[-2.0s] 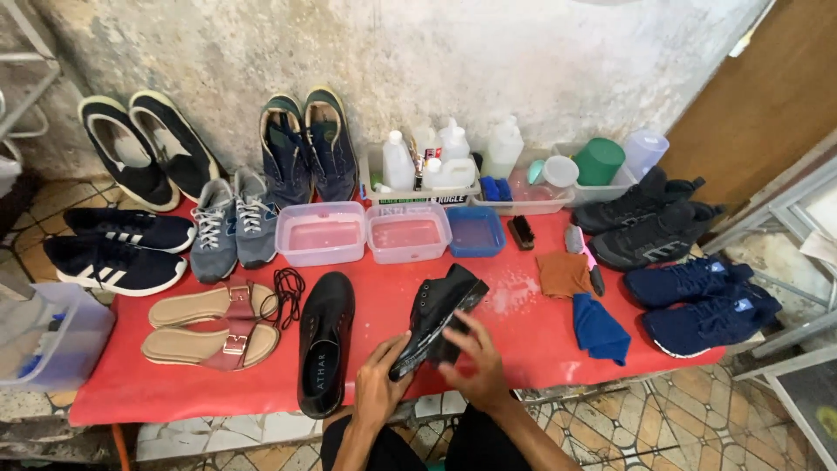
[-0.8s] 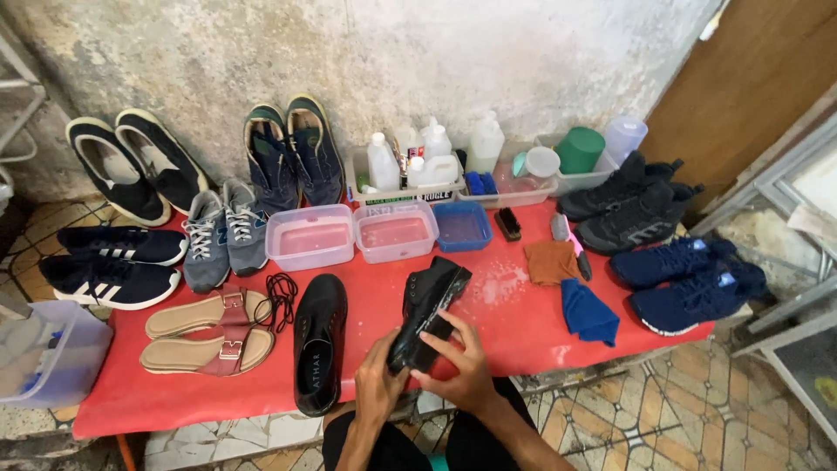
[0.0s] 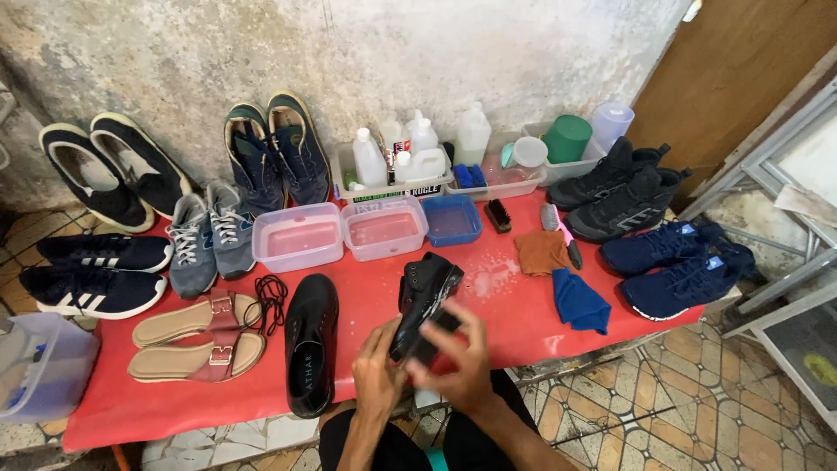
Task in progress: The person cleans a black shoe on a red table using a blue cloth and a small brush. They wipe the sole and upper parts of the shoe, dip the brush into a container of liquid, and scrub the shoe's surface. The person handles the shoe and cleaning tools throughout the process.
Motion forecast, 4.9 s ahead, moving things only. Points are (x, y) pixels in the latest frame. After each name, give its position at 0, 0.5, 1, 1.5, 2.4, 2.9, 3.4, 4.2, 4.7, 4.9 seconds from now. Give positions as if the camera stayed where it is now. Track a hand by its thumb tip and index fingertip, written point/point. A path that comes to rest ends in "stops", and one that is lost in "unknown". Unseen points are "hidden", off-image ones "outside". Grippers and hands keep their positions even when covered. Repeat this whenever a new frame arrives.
black shoe brush: (434, 338) (444, 323) (446, 315) (446, 321) (443, 320) (419, 352) (413, 349) (417, 341) (441, 310) (434, 326)
left hand: (405, 360)/(399, 318) (409, 363)/(400, 319) (406, 365)/(401, 323) (407, 368)/(399, 328) (402, 368)/(391, 329) (400, 372)/(391, 330) (399, 376)/(387, 331) (398, 372)/(386, 329) (400, 362)/(380, 334) (394, 366)/(377, 334)
right hand: (414, 368)/(423, 327) (421, 343)/(435, 312) (426, 334)/(440, 303) (426, 341)/(440, 310) (423, 339)/(438, 308) (408, 383)/(415, 341) (403, 381)/(406, 344) (402, 370)/(407, 330) (426, 325)/(440, 299) (420, 353)/(425, 317)

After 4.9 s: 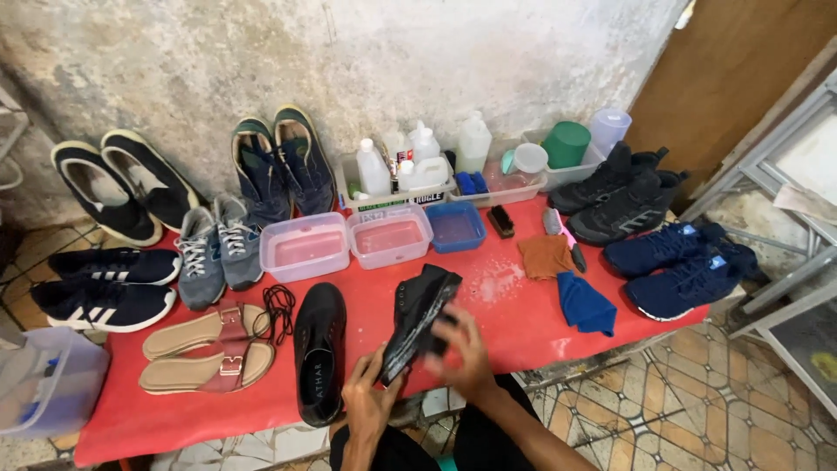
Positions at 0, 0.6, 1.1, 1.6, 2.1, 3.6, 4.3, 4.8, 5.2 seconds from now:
black shoe brush: (441, 336) (428, 352) (436, 340) (450, 319) (425, 357) (428, 352) (454, 315) (431, 343) (449, 326)
right hand: (427, 363)/(432, 328) (417, 384)/(418, 345) (423, 365)/(425, 330) (438, 335)/(452, 309) (423, 392)/(418, 354) (418, 380)/(420, 345) (444, 329)/(451, 303) (420, 371)/(421, 334) (432, 344)/(444, 315)

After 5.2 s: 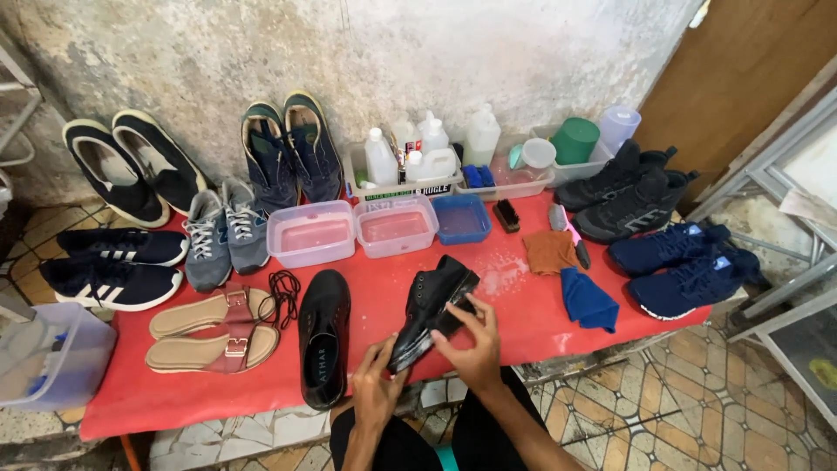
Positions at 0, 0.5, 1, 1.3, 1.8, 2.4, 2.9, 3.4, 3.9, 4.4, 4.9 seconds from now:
black shoe brush: (452, 318) (449, 336) (437, 347) (443, 339) (427, 348) (448, 329) (431, 347) (422, 361) (441, 339) (452, 323) (457, 320)
right hand: (436, 336)/(448, 307) (428, 360)/(437, 325) (419, 372)/(428, 333) (421, 365)/(431, 330) (412, 380)/(417, 338) (426, 350)/(438, 316) (418, 373)/(422, 335) (410, 391)/(407, 355) (423, 360)/(429, 325) (432, 342)/(443, 310) (438, 337)/(448, 309)

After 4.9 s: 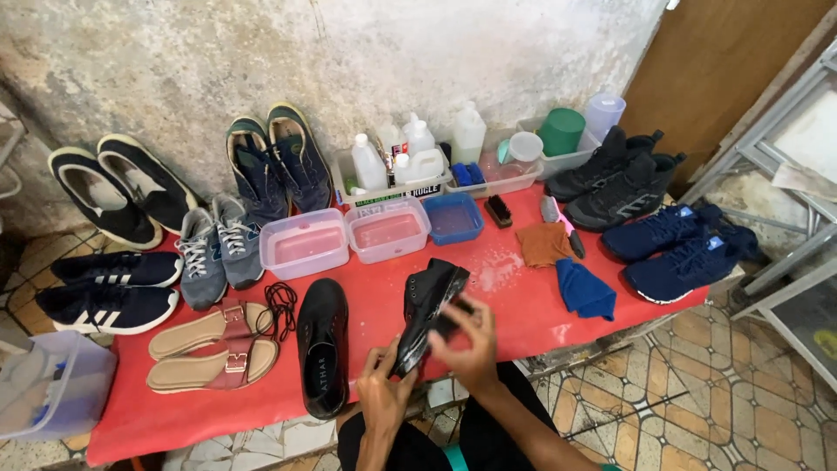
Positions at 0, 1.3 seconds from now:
black shoe brush: (451, 319) (425, 352)
right hand: (433, 337)/(442, 308) (409, 380)/(412, 343)

